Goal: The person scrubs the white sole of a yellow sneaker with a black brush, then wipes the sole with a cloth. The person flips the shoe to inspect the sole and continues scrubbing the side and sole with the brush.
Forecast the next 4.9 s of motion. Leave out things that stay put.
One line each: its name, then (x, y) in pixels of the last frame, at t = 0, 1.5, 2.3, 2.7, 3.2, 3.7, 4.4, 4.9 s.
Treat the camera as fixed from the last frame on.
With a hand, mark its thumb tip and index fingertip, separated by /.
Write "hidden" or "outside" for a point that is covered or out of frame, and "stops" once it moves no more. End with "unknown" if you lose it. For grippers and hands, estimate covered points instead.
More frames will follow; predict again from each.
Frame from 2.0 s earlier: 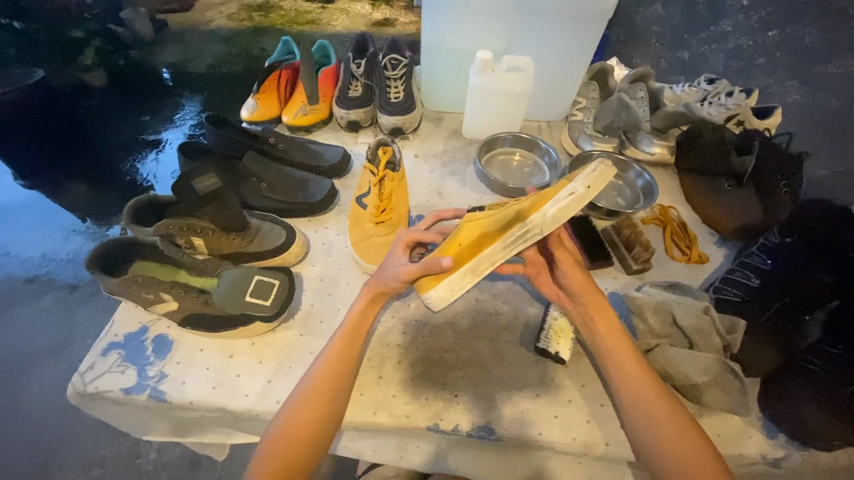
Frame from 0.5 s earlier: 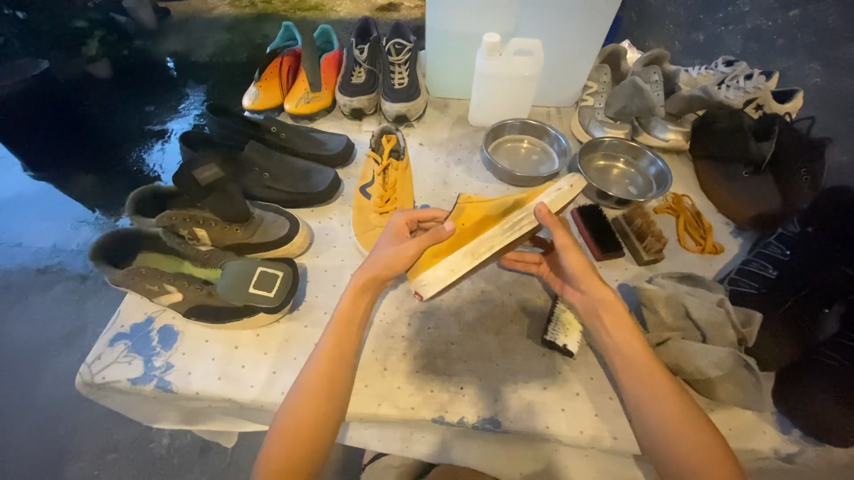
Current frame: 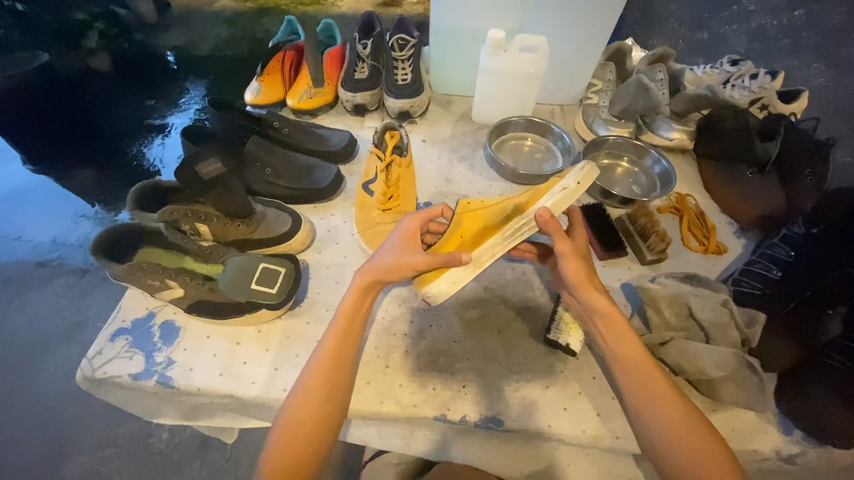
yellow sneaker without laces: (502, 232) (427, 149) (456, 219) (441, 200) (458, 216) (462, 225) (459, 226) (467, 233)
black brush with white bristles: (564, 328) (564, 328) (564, 328) (566, 317) (564, 315) (562, 287) (573, 222) (559, 234)
left hand: (469, 262)/(463, 232) (373, 173)/(373, 173) (445, 211)/(431, 218) (425, 191)/(419, 195) (442, 212)/(435, 208) (444, 220)/(428, 225) (437, 223)/(430, 222) (446, 240)/(441, 233)
right hand: (540, 202)/(544, 196) (421, 342)/(410, 291) (532, 331)/(527, 331) (560, 315)/(565, 306) (542, 356)/(549, 269) (564, 352)/(580, 249) (566, 276)/(605, 183) (552, 288)/(568, 200)

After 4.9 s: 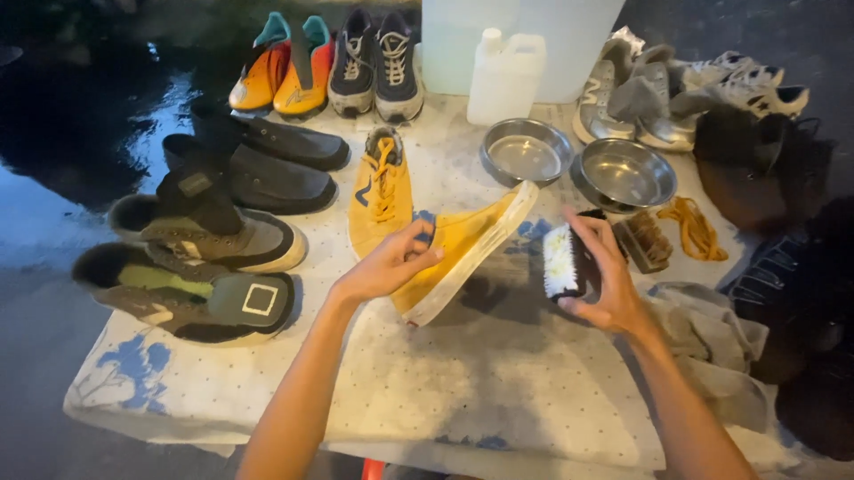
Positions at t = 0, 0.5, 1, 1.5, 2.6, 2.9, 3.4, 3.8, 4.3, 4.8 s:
black brush with white bristles: (564, 263) (562, 251) (563, 248) (531, 278) (485, 278) (474, 283) (455, 297) (460, 289) (463, 292) (435, 320)
left hand: (443, 255)/(437, 248) (443, 261)/(433, 239) (444, 259)/(438, 231) (434, 257)/(428, 235) (442, 260)/(430, 236) (446, 258)/(433, 235) (454, 265)/(442, 241) (449, 260)/(437, 245) (444, 257)/(446, 236) (454, 262)/(457, 220)
right hand: (553, 302)/(568, 210) (611, 263)/(565, 222) (635, 239)/(560, 227) (570, 318)/(539, 238) (480, 296)/(503, 240) (472, 306)/(488, 257) (452, 323)/(458, 274) (465, 309)/(470, 260) (457, 314)/(473, 260) (436, 354)/(436, 303)

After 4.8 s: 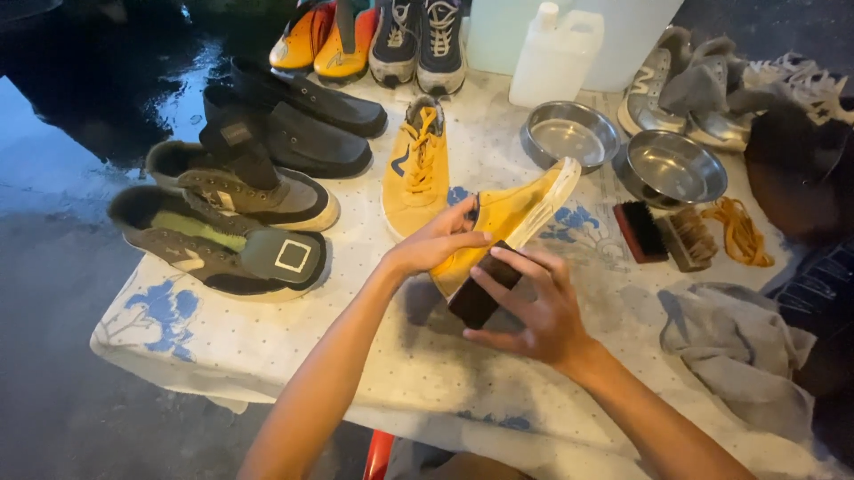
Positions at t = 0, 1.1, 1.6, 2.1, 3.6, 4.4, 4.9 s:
black brush with white bristles: (484, 285) (491, 274) (512, 259) (505, 270) (475, 289) (486, 289) (513, 261)
left hand: (493, 237)/(498, 197) (496, 229)/(500, 198) (479, 232)/(481, 198) (468, 230)/(480, 200) (486, 232)/(500, 199) (474, 233)/(485, 200) (461, 234)/(472, 200)
right hand: (465, 328)/(473, 276) (466, 315)/(479, 262) (489, 294)/(504, 241) (482, 306)/(500, 252) (450, 329)/(458, 277) (470, 327)/(476, 278) (490, 295)/(508, 245)

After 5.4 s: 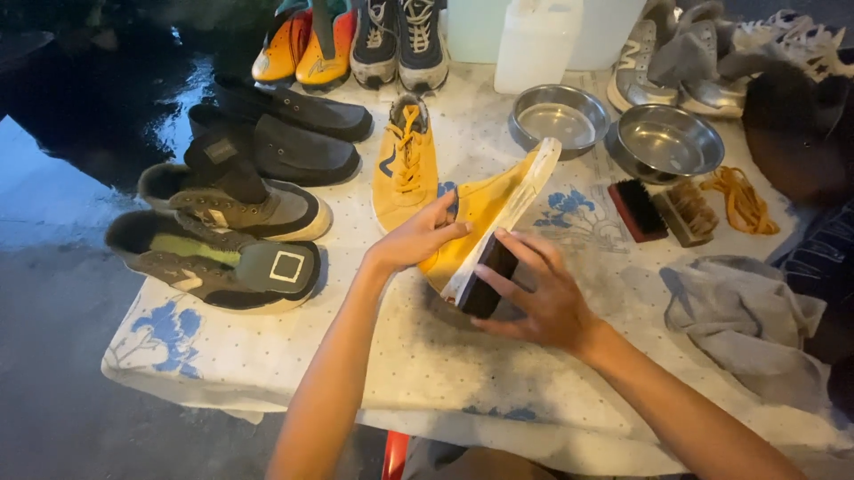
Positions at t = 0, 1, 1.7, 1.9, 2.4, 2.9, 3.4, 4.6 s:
black brush with white bristles: (488, 275) (483, 268) (485, 269) (484, 269) (501, 249) (485, 268) (489, 261) (497, 242)
left hand: (459, 227)/(451, 190) (464, 230)/(465, 193) (463, 227)/(468, 187) (459, 227)/(461, 191) stops
right hand: (471, 318)/(473, 270) (453, 313)/(463, 252) (466, 304)/(475, 256) (464, 303)/(469, 251) (484, 283)/(498, 230) (468, 313)/(473, 255) (472, 301)/(482, 242) (474, 276)/(488, 226)

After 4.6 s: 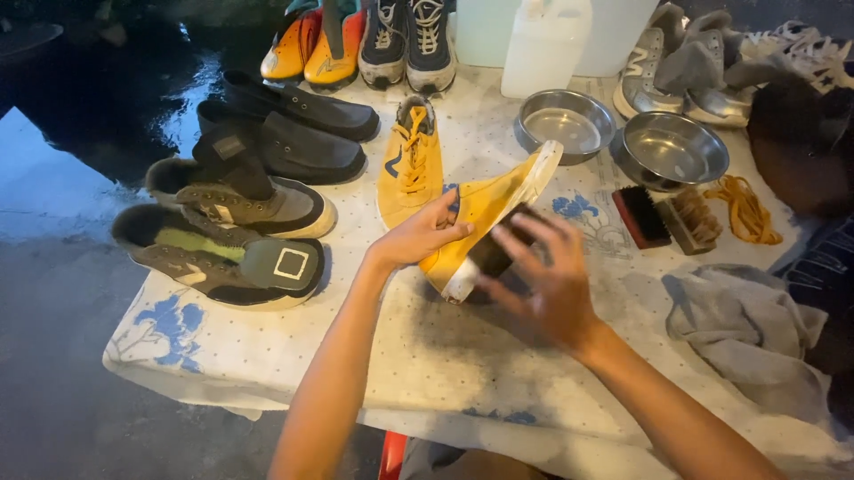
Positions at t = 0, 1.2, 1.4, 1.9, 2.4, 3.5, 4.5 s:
black brush with white bristles: (502, 244) (478, 282) (470, 291) (484, 278) (450, 301) (445, 298) (474, 298)
left hand: (464, 234)/(460, 194) (462, 229)/(461, 189) (464, 234)/(462, 193) (466, 227)/(465, 190) (473, 229)/(478, 190) (474, 230)/(480, 189) (464, 228)/(457, 190)
right hand: (478, 278)/(493, 229) (455, 315)/(453, 279) (456, 321)/(448, 289) (465, 312)/(465, 273) (436, 326)/(426, 300) (435, 333)/(424, 303) (473, 312)/(456, 309)

